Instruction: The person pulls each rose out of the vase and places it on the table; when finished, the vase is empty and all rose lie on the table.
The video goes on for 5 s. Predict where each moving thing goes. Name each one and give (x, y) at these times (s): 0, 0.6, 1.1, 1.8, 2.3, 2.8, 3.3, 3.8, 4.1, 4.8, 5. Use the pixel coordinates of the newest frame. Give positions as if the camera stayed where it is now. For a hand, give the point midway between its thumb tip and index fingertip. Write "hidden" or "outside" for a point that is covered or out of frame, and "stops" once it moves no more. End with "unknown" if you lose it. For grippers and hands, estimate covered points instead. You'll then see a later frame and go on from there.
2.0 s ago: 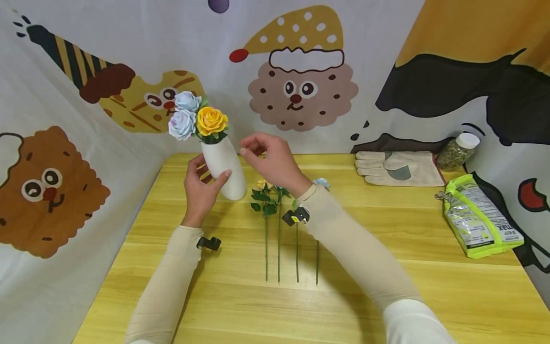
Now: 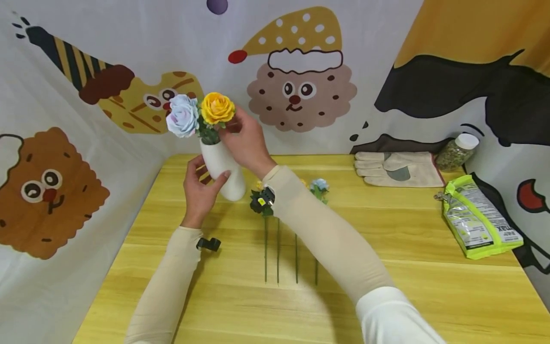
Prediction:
yellow rose: (217, 110) (254, 91) (312, 92) (359, 97) (348, 121) (344, 157) (335, 180) (332, 184) (338, 186) stops
right hand: (217, 116) (243, 100) (290, 97) (340, 108) (343, 138) (348, 170) (344, 193) (340, 200) (342, 197) (334, 176) (324, 170)

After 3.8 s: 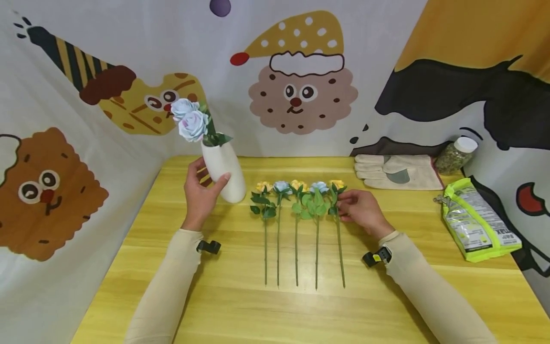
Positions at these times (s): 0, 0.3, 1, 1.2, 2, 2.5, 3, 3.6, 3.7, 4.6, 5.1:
blue rose with lilac tint: (192, 126) (192, 126) (192, 126) (192, 126) (192, 126) (192, 126) (201, 135) (200, 137) (203, 136) (234, 105) (285, 88)
right hand: (340, 202) (342, 200) (335, 178) (324, 172) (257, 155) (215, 144) (210, 144) (206, 142) (209, 139) (230, 115) (262, 100)

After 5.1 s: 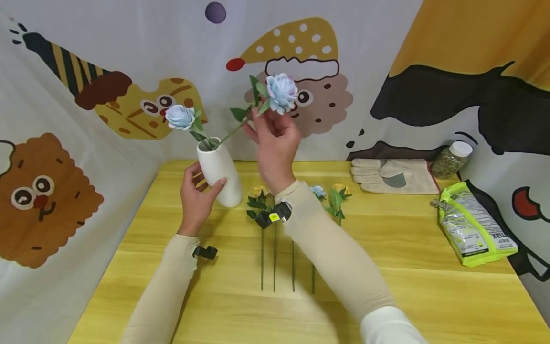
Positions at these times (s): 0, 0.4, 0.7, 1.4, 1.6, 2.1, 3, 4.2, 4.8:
blue rose with lilac tint: (279, 94) (327, 93) (355, 96) (360, 128) (359, 142) (364, 170) (349, 195) stops
right hand: (257, 105) (302, 100) (328, 105) (345, 147) (351, 162) (365, 188) (354, 211) (347, 186) (311, 164)

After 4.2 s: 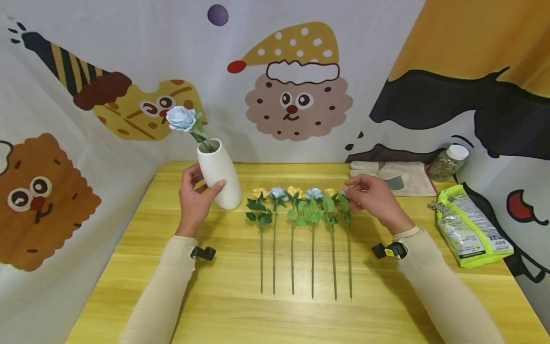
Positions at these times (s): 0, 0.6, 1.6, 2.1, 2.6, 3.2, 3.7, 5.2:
light blue rose: (182, 119) (182, 119) (182, 119) (182, 119) (179, 119) (195, 115) (216, 108) (348, 106)
right hand: (346, 188) (311, 166) (226, 151) (201, 141) (193, 135) (199, 131) (213, 129) (321, 114)

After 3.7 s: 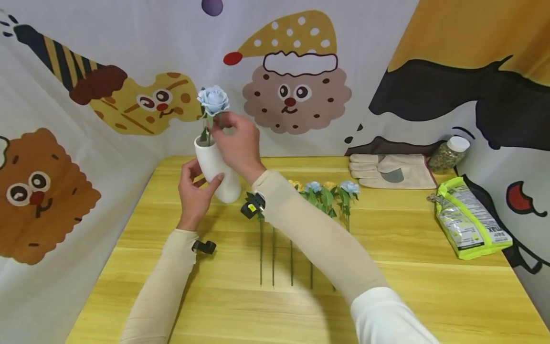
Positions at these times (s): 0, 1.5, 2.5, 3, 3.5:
light blue rose: (213, 101) (345, 98) (381, 137) (382, 166) (373, 186)
right hand: (210, 122) (318, 107) (372, 156) (382, 183) (380, 201)

